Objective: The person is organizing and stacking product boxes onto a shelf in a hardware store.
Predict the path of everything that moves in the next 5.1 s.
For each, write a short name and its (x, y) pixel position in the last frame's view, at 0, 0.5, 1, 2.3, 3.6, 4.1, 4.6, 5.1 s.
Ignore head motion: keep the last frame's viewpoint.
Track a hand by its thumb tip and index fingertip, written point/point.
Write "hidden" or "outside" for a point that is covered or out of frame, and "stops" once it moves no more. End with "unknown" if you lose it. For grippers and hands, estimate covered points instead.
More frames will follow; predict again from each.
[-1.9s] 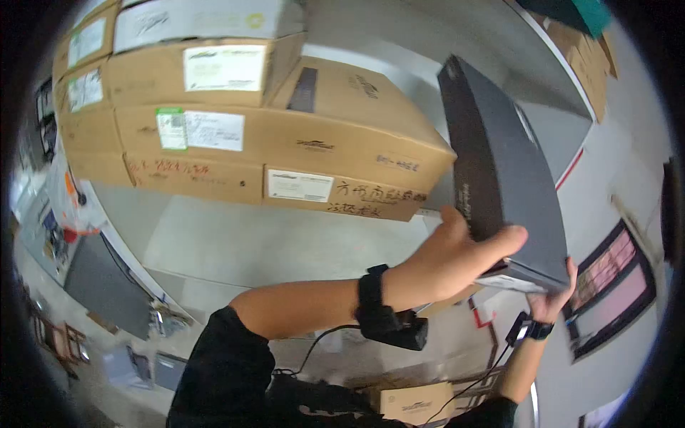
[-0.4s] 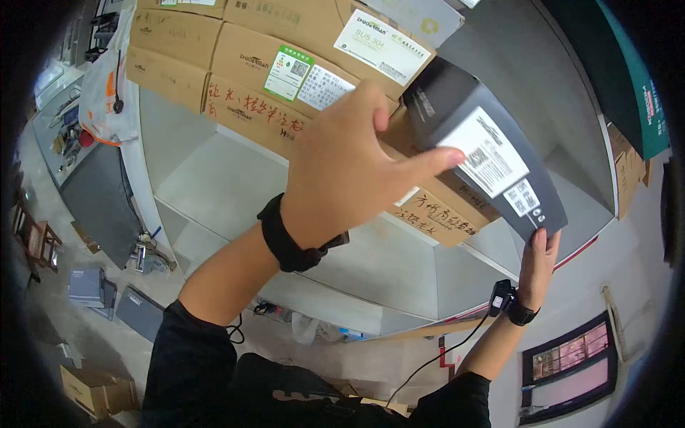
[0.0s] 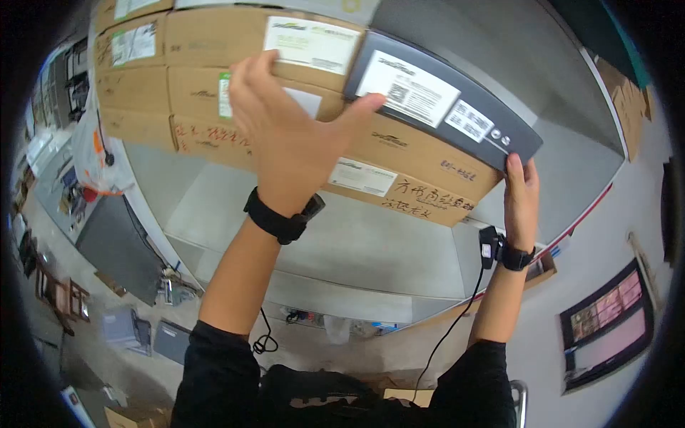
dark grey faucet box: (172, 340) (172, 340) (172, 340) (172, 340) (172, 340) (181, 348) (156, 345) (96, 329)
left hand: (375, 101)/(288, 51) (340, 126)/(285, 86) (228, 399)/(225, 399) outside (188, 360)/(194, 368) (184, 359)/(193, 369) (164, 358)/(178, 362) (128, 373)/(123, 367)
right hand: (512, 151)/(509, 139) (513, 160)/(530, 143) (456, 151)/(469, 122) (236, 336)/(235, 334) (187, 337)/(194, 335) (186, 342)/(195, 338) (165, 333)/(176, 327) (126, 332)/(126, 314)

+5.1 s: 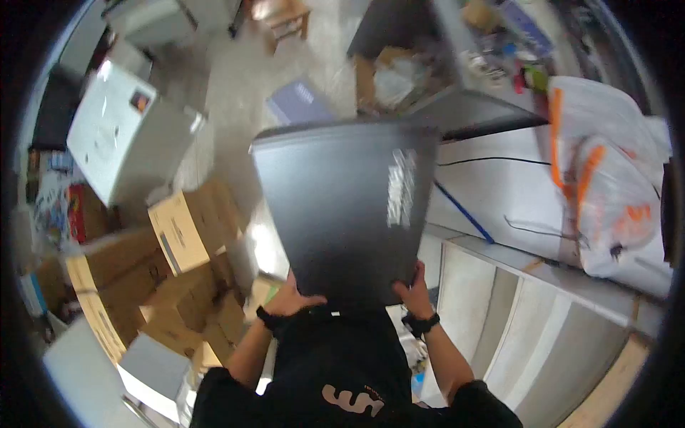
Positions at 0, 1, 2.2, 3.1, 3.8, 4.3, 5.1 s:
left hand: (323, 299)/(308, 259) outside unknown
right hand: (391, 282)/(410, 256) outside unknown

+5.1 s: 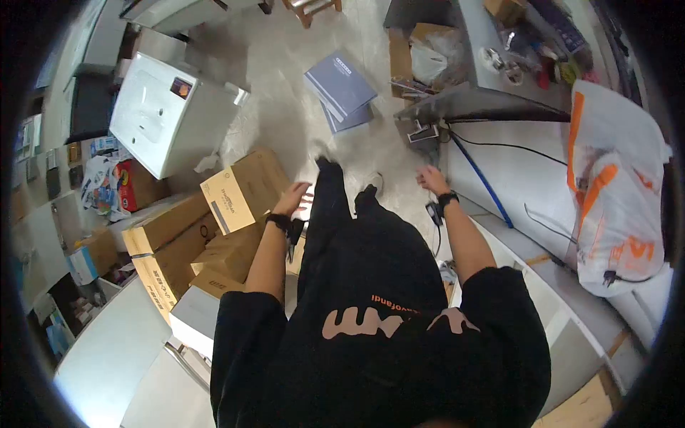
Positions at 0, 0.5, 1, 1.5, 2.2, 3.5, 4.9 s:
purple-grey faucet box: (339, 85) (339, 85) (353, 108) (341, 96) (303, 100) (346, 288) outside
left hand: (309, 181)/(311, 183) (309, 96)/(314, 101) (336, 105)/(341, 113) (323, 99)/(324, 106) (286, 115)/(298, 120) (348, 302)/(352, 289) outside
right hand: (418, 166)/(415, 170) (376, 85)/(376, 90) (361, 87)/(374, 87) (356, 86)/(361, 91) (330, 80)/(346, 87) (320, 262)/(337, 257) outside

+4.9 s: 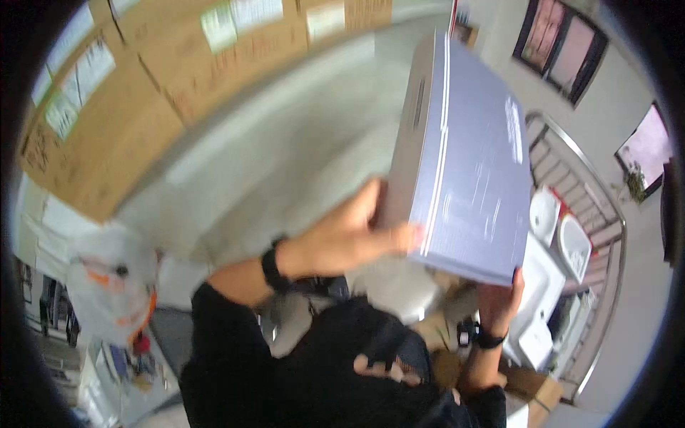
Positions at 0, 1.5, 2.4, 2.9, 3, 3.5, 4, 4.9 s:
purple-grey faucet box: (466, 160) outside outside outside outside stops
right hand: (524, 270)/(507, 244) outside outside outside outside outside outside outside

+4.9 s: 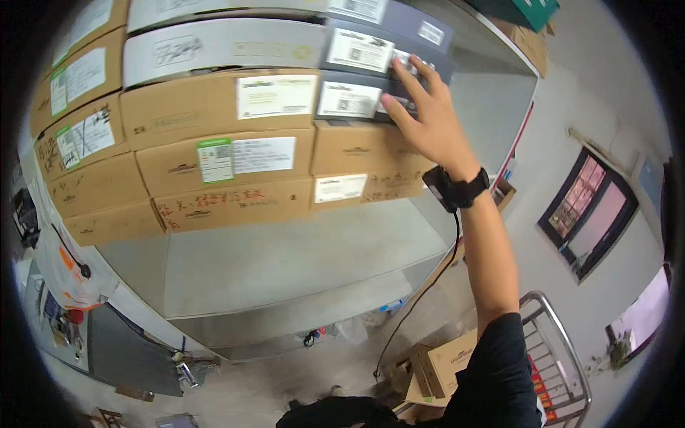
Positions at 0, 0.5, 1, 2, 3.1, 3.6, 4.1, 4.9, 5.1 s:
left hand: (258, 418)/(264, 421) (270, 406)/(274, 411) outside outside outside outside outside outside outside
right hand: (389, 100)/(403, 63) (421, 48)/(430, 42) (412, 19)/(419, 36) (298, 381)/(298, 376) (174, 394)/(180, 393) (152, 419)/(160, 417) (176, 422)/(177, 412) (148, 422)/(153, 422) (148, 422)/(153, 424)

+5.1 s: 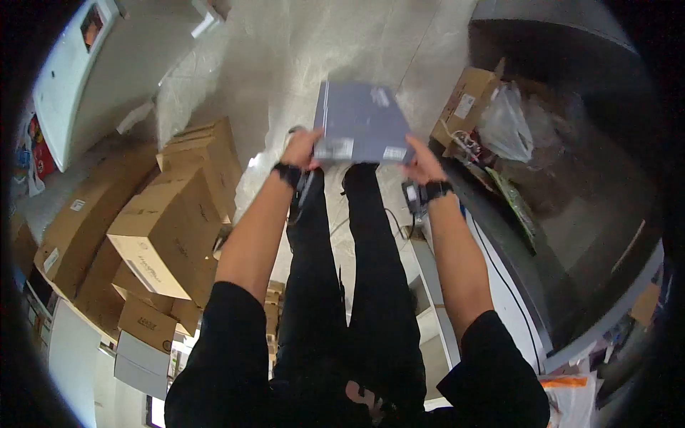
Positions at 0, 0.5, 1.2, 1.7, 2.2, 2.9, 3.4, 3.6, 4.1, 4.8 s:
purple-grey faucet box: (362, 122) (375, 311) (378, 394) outside outside outside outside outside outside outside
left hand: (322, 129)/(321, 140) (320, 314)/(309, 301) (376, 407)/(383, 391) outside outside outside outside outside outside outside
right hand: (408, 133)/(399, 134) (411, 344)/(400, 332) (341, 424)/(355, 415) outside outside outside outside outside outside outside

